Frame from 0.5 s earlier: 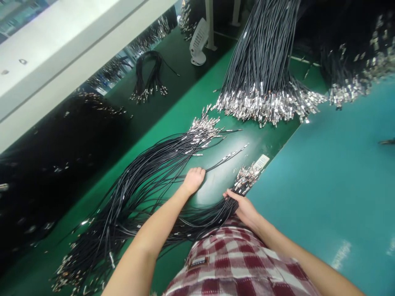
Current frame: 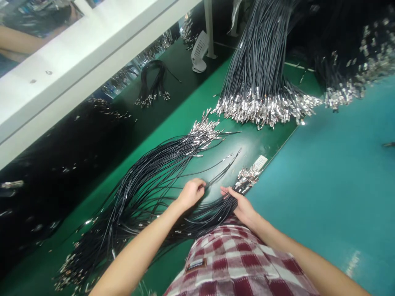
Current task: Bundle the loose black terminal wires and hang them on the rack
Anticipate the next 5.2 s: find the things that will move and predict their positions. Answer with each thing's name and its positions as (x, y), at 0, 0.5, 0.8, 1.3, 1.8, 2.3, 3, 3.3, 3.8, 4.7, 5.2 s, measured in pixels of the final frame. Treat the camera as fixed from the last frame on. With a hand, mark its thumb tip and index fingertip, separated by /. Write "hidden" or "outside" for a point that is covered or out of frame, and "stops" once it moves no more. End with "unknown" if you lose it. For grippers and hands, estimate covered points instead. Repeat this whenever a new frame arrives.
bundle of black terminal wires: (193, 220) (189, 225) (187, 224) (191, 220) (186, 225) (189, 221) (187, 222) (184, 222) (184, 222) stops
left hand: (201, 189)/(205, 188) (204, 214)/(204, 214) (221, 206)/(222, 210) (201, 195)/(201, 197) (206, 218)/(202, 220) (182, 176)/(183, 177) (204, 190)/(208, 194) (217, 202)/(216, 205) (218, 188)/(224, 186) (191, 170)/(192, 171) (184, 175)/(185, 174)

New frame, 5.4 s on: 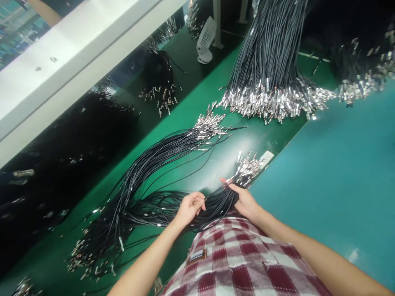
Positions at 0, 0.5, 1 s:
left hand: (206, 199)/(203, 199) (194, 204)/(195, 208) (209, 212)/(213, 215)

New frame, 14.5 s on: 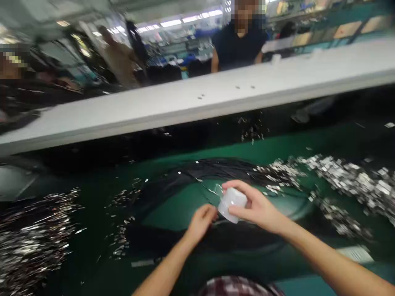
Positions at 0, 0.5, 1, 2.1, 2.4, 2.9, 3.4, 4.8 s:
bundle of black terminal wires: (228, 237) (238, 231) (235, 230) (246, 248) (248, 243) (250, 248) (254, 253) (258, 265)
roll of clear wrapping film: (232, 205) (256, 275) (243, 250) (257, 272) (258, 260) (251, 238) (258, 234) hidden
left hand: (221, 215)/(224, 217) (248, 238)/(246, 243) (236, 222)/(238, 226) (251, 240)/(242, 240) (253, 238)/(243, 235) (259, 241)/(249, 240) (258, 246)/(247, 247) (267, 271)/(265, 268)
right hand: (228, 205)/(223, 185) (249, 255)/(251, 266) (242, 234)/(243, 240) (251, 253)/(253, 256) (255, 247)/(252, 244) (250, 250)/(246, 233) (277, 256)/(274, 252) (261, 275)/(257, 247)

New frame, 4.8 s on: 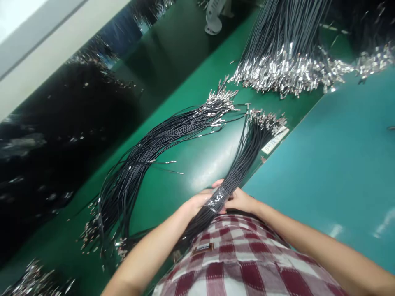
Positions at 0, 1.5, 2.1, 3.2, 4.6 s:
bundle of black terminal wires: (216, 201) (221, 191) (226, 186) (227, 180) (190, 160)
roll of clear wrapping film: hidden (213, 180) (242, 201) (243, 196) (209, 166)
right hand: (218, 207)/(212, 188) (224, 198)/(211, 173) (235, 195)/(229, 187) (234, 191)/(232, 189) (195, 156)/(195, 159)

